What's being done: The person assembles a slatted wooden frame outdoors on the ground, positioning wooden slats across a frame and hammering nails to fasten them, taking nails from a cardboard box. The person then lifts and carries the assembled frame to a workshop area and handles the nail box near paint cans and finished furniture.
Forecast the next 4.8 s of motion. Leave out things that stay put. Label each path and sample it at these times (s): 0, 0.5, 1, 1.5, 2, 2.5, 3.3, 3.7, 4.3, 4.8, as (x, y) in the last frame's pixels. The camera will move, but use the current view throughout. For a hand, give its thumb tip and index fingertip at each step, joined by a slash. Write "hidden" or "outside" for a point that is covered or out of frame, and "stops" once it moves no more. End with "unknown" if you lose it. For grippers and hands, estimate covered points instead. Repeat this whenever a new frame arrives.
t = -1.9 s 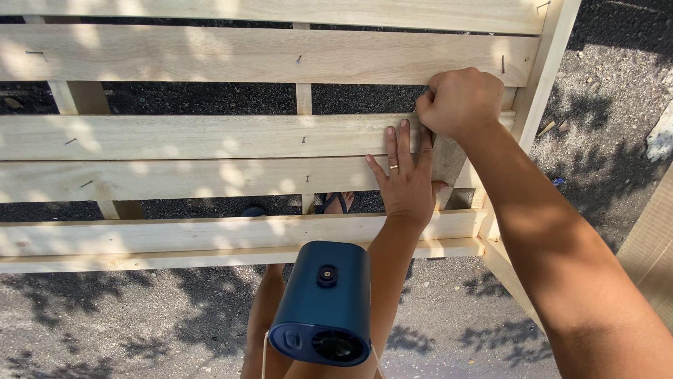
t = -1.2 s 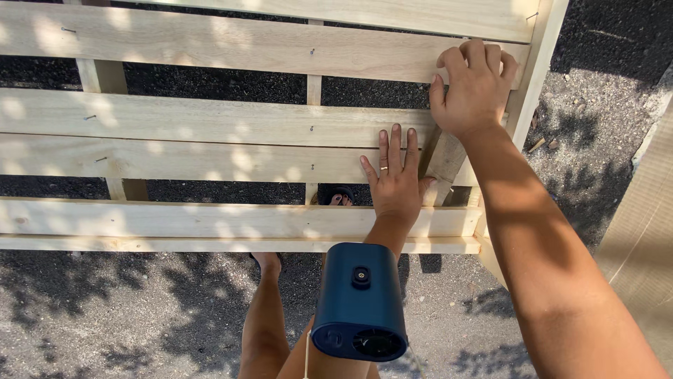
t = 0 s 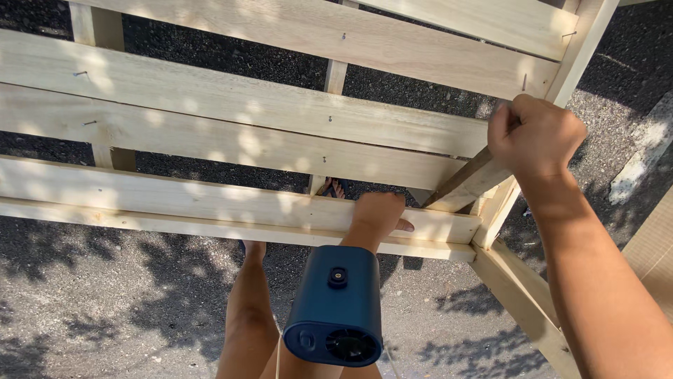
short weathered wood block: (473, 177) (472, 179) (465, 181) (468, 175) (547, 100) outside outside outside stops
long pale wooden slat: (231, 205) (245, 208) (251, 210) (248, 205) (254, 200) outside outside outside hidden hidden
left hand: (416, 231)/(395, 210) (436, 249)/(424, 222) (430, 249)/(419, 224) (441, 234)/(427, 221) (492, 216)/(451, 219) (474, 108)/(485, 68) (88, 41)/(64, 64) (5, 11)/(47, 54) outside (28, 42)/outside
right hand: (514, 113)/(516, 131) (474, 113)/(484, 124) (466, 108)/(473, 117) (459, 96)/(465, 103) outside/(669, 10) outside outside (204, 101)/(191, 8) (236, 15)/outside (208, 96)/(210, 65)

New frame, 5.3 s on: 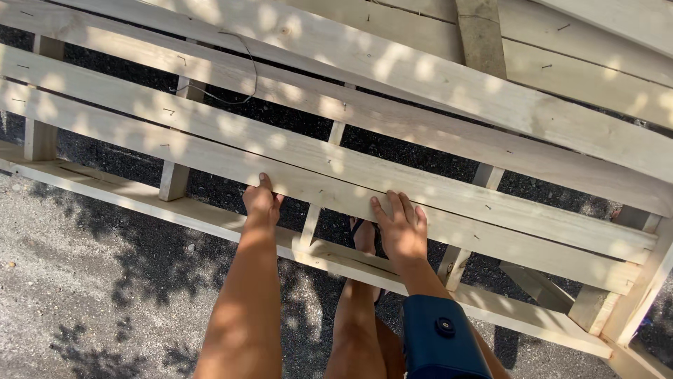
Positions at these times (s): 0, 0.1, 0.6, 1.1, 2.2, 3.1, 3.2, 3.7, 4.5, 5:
long pale wooden slat: (300, 185) (300, 181) (322, 223) (323, 227) (323, 236) (322, 241) (320, 240) (360, 260) (395, 279) (395, 273)
left hand: (261, 163)/(269, 167) (261, 158)/(272, 164) (251, 192)/(260, 198) (254, 198)/(260, 200) (287, 210)/(277, 202) (292, 227)/(270, 209) (290, 225)/(269, 206) (418, 270)/(425, 261) (497, 295)/(484, 290) (523, 292)/(523, 287)
right hand: (384, 224)/(372, 199) (385, 220)/(374, 196) (377, 259)/(367, 233) (373, 266)/(364, 240) (357, 247)/(377, 240) (351, 251)/(372, 245) (350, 249)/(370, 242) (498, 283)/(499, 280) (514, 292)/(524, 292) (541, 294)/(542, 288)

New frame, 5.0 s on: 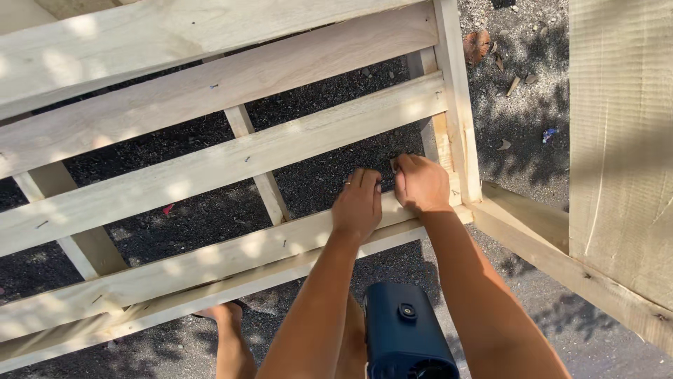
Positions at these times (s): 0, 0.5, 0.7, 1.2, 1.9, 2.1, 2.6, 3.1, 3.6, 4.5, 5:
long pale wooden slat: (242, 253) (104, 271) outside outside outside outside outside outside outside outside outside
left hand: (376, 186)/(375, 180) (166, 258)/(162, 246) (65, 311)/(56, 300) outside outside outside outside outside outside outside outside
right hand: (399, 174)/(398, 168) (176, 239)/(161, 231) (54, 290)/(34, 264) outside outside outside outside outside outside outside outside

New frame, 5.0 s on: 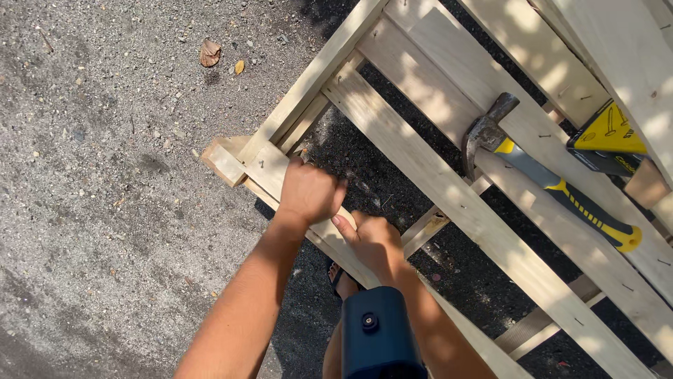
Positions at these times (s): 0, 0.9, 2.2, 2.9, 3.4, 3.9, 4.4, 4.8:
long pale wooden slat: (415, 286) (376, 267) (381, 260) (410, 280) outside (541, 378) outside outside
left hand: (345, 181)/(324, 194) (353, 175)/(336, 190) (350, 175)/(337, 190) (352, 173)/(335, 188) (334, 189)/(309, 203) (310, 86)/(274, 95) (430, 355)/(441, 301) (472, 290)/(499, 246)
right hand: (334, 218)/(353, 230) (343, 210)/(358, 225) (340, 212)/(351, 222) (334, 219)/(343, 230) (393, 243)/(395, 250) outside/(524, 374) outside outside/(612, 378)

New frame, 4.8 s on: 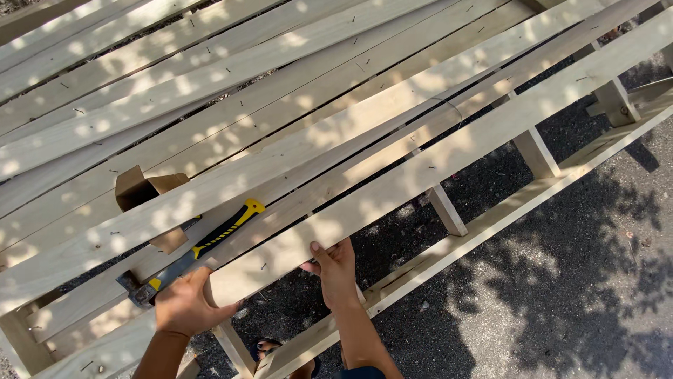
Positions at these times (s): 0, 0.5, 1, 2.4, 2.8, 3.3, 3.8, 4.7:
long pale wooden slat: (352, 213) (294, 117) (265, 101) stops
long pale wooden slat: (121, 332) (121, 332) (121, 332) (395, 271) (396, 272) (386, 271) (365, 283) (273, 312)
left hand: (238, 303)/(212, 275) (193, 221)/(157, 185) (223, 190)/(218, 180) (321, 311)/(304, 322) (324, 309)/(307, 315) (326, 322)/(306, 303) (329, 316)/(313, 298) (164, 341)/(167, 359)
right hand: (312, 240)/(320, 226) (336, 214)/(336, 205) (362, 230)/(362, 224) (416, 263)/(414, 263) (416, 260)/(413, 261) (381, 279)/(382, 269) (327, 306)/(326, 288) (187, 357)/(203, 337)

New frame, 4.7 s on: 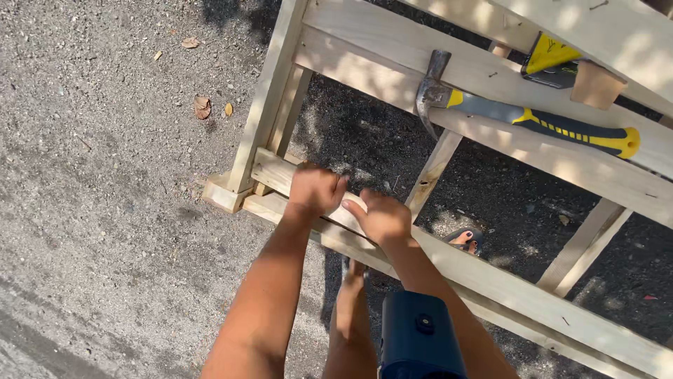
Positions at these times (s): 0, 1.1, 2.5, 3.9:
long pale wooden slat: (447, 263) (432, 255) (476, 295) (530, 249)
left hand: (350, 175)/(333, 189) (352, 187)/(342, 201) (470, 258)/(461, 250) (466, 183)/(439, 188)
right hand: (344, 204)/(362, 201) (355, 218)/(372, 217) (559, 301)/(566, 296) (587, 239)/(579, 255)

